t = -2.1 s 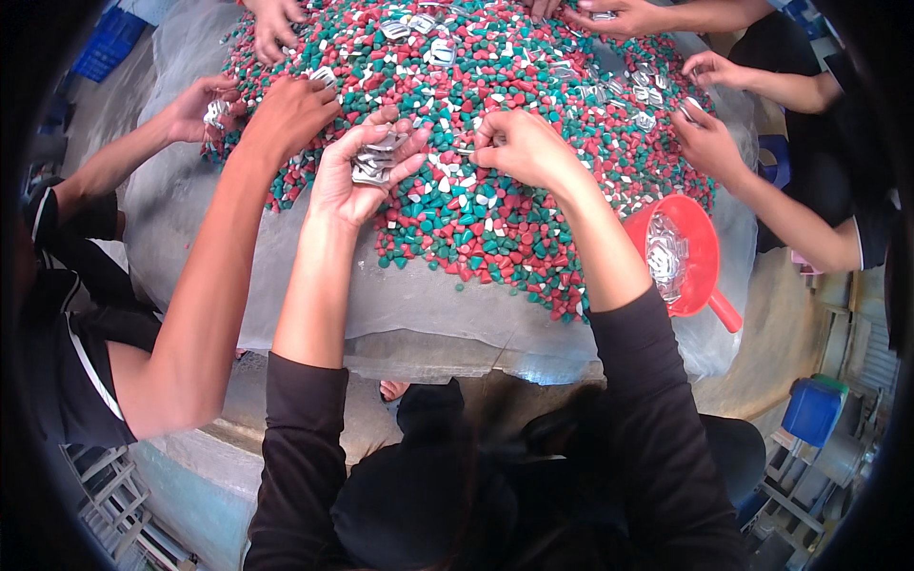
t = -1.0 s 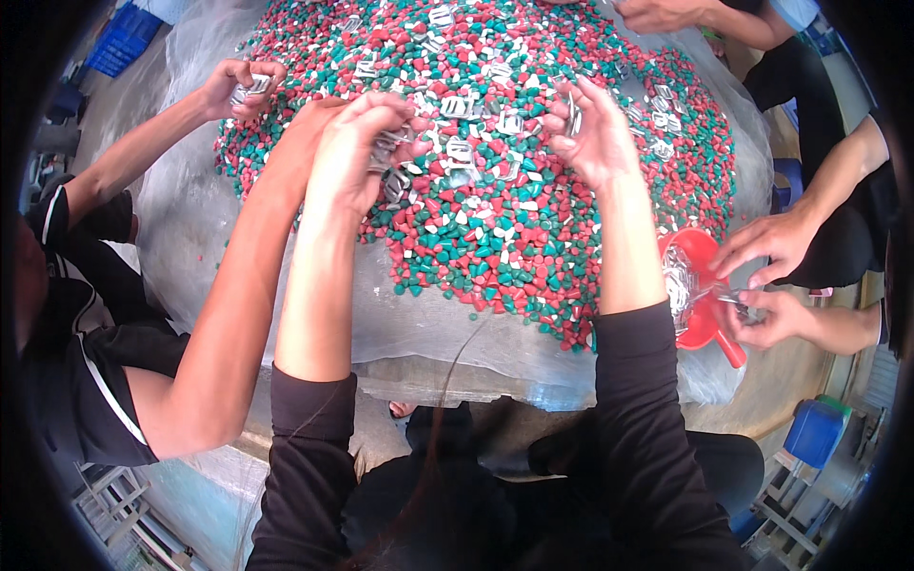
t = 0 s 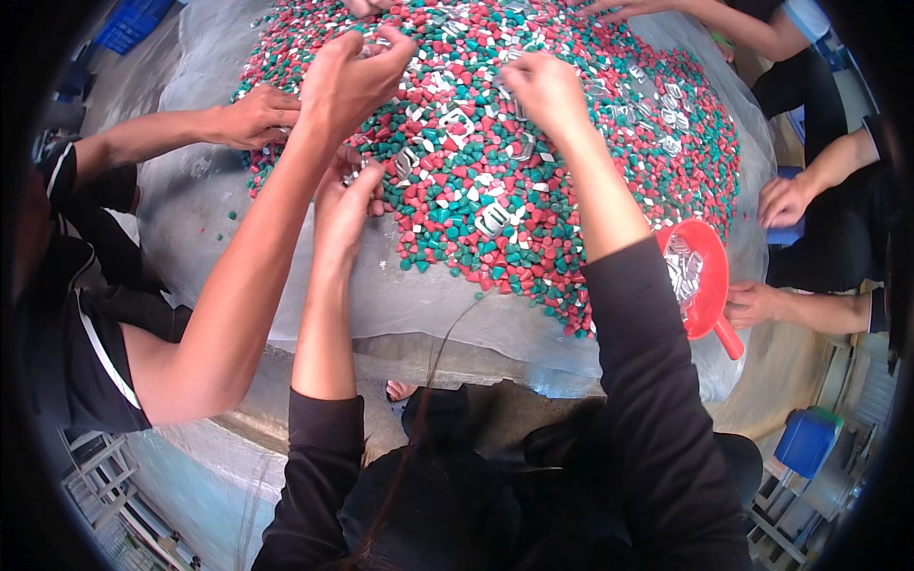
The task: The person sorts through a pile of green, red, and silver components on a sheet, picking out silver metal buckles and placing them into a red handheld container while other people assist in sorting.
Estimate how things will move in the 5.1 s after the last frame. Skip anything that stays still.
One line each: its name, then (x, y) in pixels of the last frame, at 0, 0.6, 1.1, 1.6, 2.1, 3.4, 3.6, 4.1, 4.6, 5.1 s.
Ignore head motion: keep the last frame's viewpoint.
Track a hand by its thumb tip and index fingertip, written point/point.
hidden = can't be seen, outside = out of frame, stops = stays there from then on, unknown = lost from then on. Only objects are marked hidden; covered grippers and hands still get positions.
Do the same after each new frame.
red plastic scoop: (691, 278) (691, 278) (691, 278) (691, 278) (691, 278) (691, 278) (684, 278) (690, 280) (714, 288) (714, 288)
handful of silver buckles: (353, 171) (390, 176) (390, 193) (518, 149) (478, 126) (566, 218) (696, 285) hidden hidden hidden
handful of silver buckles: (508, 89) (473, 105) (442, 120) (523, 107) (546, 97) hidden hidden hidden hidden hidden
left hand: (382, 167)/(370, 154) (395, 173)/(393, 168) (389, 167)/(398, 143) (519, 163)/(513, 142) (469, 123)/(469, 113) (586, 234)/(573, 215) (696, 292)/(695, 264) (592, 76)/(570, 55) (566, 187)/(571, 169) (496, 153)/(490, 128)
right hand: (512, 71)/(515, 73) (464, 134)/(472, 126) (450, 116)/(461, 110) (530, 107)/(531, 92) (553, 99)/(555, 96) (710, 293)/(717, 254) (693, 339)/(699, 303) (691, 334)/(695, 313) (726, 310)/(730, 289) (606, 92)/(615, 94)

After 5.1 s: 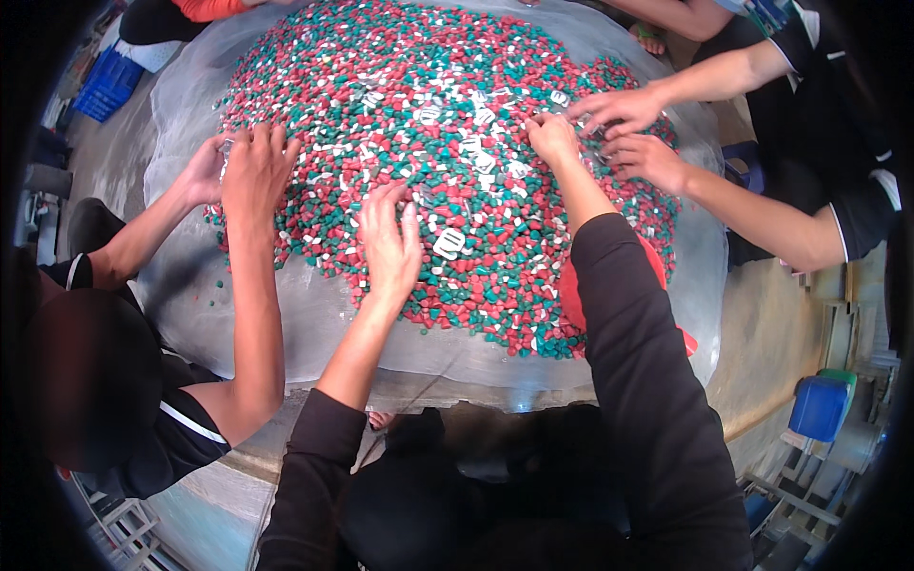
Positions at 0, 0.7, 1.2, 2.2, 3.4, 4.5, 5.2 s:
handful of silver buckles: hidden (493, 186) (573, 170) (533, 171) (478, 185) (533, 198) (523, 154)
handful of silver buckles: hidden hidden (450, 277) (447, 201) (405, 184) (407, 184) (401, 172)
left hand: (415, 209)/(407, 187) (412, 236)/(399, 208) (446, 277)/(438, 262) (449, 211)/(434, 199) (404, 176)/(404, 168) (424, 148)/(430, 148) (406, 125)/(423, 134)
right hand: (526, 120)/(539, 118) (484, 196)/(478, 161) (570, 184)/(551, 154) (523, 159)/(519, 164) (453, 198)/(462, 183) (536, 179)/(528, 169) (514, 136)/(514, 132)

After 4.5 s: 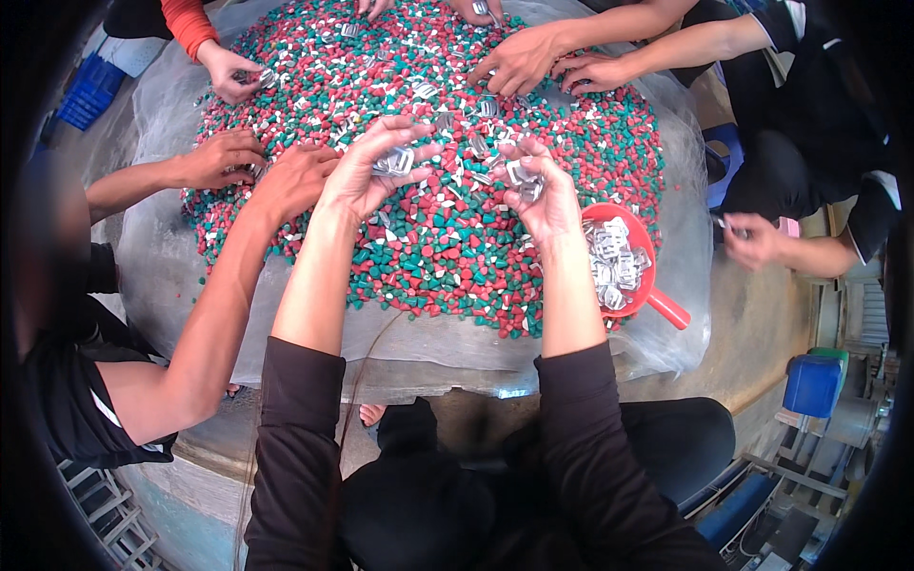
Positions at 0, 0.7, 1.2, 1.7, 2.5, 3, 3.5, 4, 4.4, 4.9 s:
handful of silver buckles: (521, 174) (509, 135) (551, 167) (596, 206) hidden hidden hidden hidden hidden hidden
handful of silver buckles: (396, 161) (388, 152) (464, 163) (543, 180) hidden hidden hidden hidden hidden hidden
handful of silver buckles: hidden hidden hidden hidden hidden (379, 153) (378, 165) (376, 177) (349, 192) (350, 210)
left hand: (413, 124)/(418, 126) (393, 105)/(410, 115) (441, 122)/(427, 112) (544, 178)/(536, 181) (490, 171)/(488, 162) (375, 134)/(386, 122) (368, 177)/(373, 164) (375, 170)/(378, 159) (346, 159)/(367, 157) (330, 167)/(359, 161)
right hand: (524, 155)/(515, 147) (500, 117)/(499, 114) (489, 145)/(491, 139) (598, 199)/(604, 200) (518, 148)/(512, 135) (519, 120)/(515, 120) (458, 147)/(458, 141) (451, 128)/(456, 137) (429, 152)/(436, 145) (489, 127)/(496, 97)

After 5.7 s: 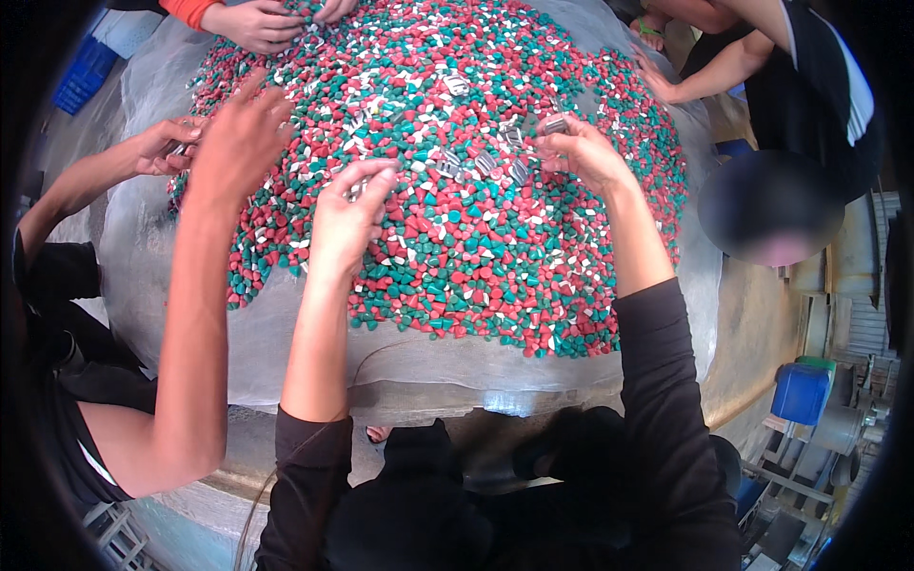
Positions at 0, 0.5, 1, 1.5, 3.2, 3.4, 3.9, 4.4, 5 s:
handful of silver buckles: (408, 170) (434, 142) (446, 151) (377, 148) hidden hidden hidden hidden hidden
handful of silver buckles: (554, 131) (524, 146) (529, 135) hidden hidden hidden hidden hidden hidden
left hand: (392, 172)/(395, 163) (423, 131)/(422, 129) (445, 151)/(449, 136) (368, 119)/(394, 105) (721, 319)/(710, 298) (654, 254)/(657, 242) (380, 128)/(369, 131) (403, 116)/(431, 151) (460, 148)/(459, 135)
right hand: (535, 133)/(531, 130) (542, 139)/(537, 135) (520, 112)/(513, 117) (453, 81)/(467, 79) (703, 338)/(704, 320) (681, 272)/(678, 258) (460, 120)/(469, 128) (511, 160)/(492, 160) (520, 225)/(519, 196)

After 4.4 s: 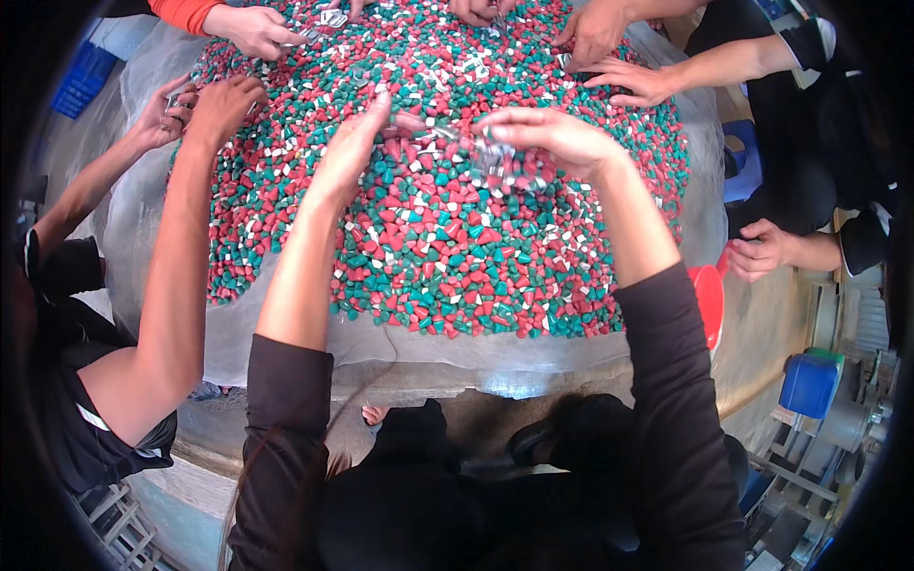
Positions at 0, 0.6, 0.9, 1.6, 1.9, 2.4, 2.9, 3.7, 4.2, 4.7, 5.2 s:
handful of silver buckles: hidden hidden (387, 97) (389, 116) (390, 124) (380, 139) (369, 180) (324, 222) (350, 218) (355, 214) (361, 211)
few silver buckles: hidden (501, 190) (519, 153) (541, 173) (551, 184) (575, 171) hidden hidden hidden hidden hidden
left hand: (385, 93)/(417, 127) (449, 125)/(449, 113) (394, 73)/(402, 75) (442, 121)/(417, 112) (401, 86)/(408, 89) (381, 104)/(394, 103) (334, 152)/(363, 141) (325, 176)/(338, 173) (356, 182)/(368, 177) (353, 170)/(371, 165) (444, 164)/(436, 148)
right hand: (495, 131)/(477, 133) (511, 200)/(510, 171) (529, 140)/(521, 138) (491, 131)/(497, 132) (538, 155)/(531, 146) (577, 140)/(562, 140) (375, 102)/(380, 95) (420, 114)/(410, 108) (459, 112)/(462, 102) (487, 119)/(487, 109) (480, 107)/(474, 81)

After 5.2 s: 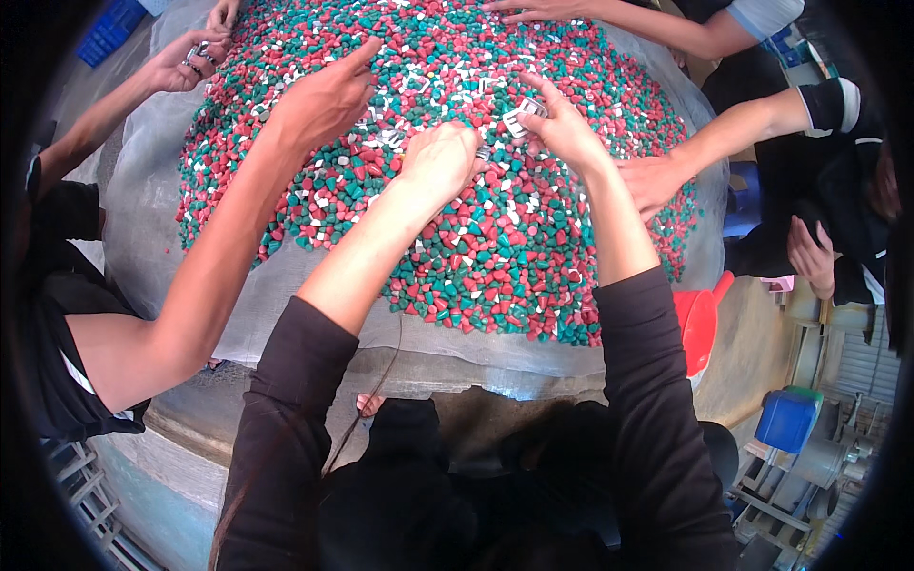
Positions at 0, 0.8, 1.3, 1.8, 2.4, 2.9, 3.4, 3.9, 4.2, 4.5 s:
handful of silver buckles: (396, 196) (407, 192) (383, 207) (389, 211) (380, 223) (352, 230) (354, 231) (370, 226) (377, 221) (340, 229)
left hand: (478, 165)/(472, 149) (383, 149)/(413, 141) (363, 167)/(384, 166) (359, 181)/(381, 173) (353, 185)/(377, 172) (328, 191)/(346, 176) (329, 189)/(352, 176) (345, 186)/(368, 173) (355, 180)/(376, 167) (314, 189)/(335, 175)
right hand: (520, 117)/(516, 91) (422, 85)/(428, 65) (466, 87)/(465, 72) (413, 126)/(408, 120) (415, 157)/(411, 141) (514, 86)/(503, 75) (474, 91)/(472, 72) (508, 127)/(507, 126) (400, 143)/(392, 109) (502, 81)/(508, 61)

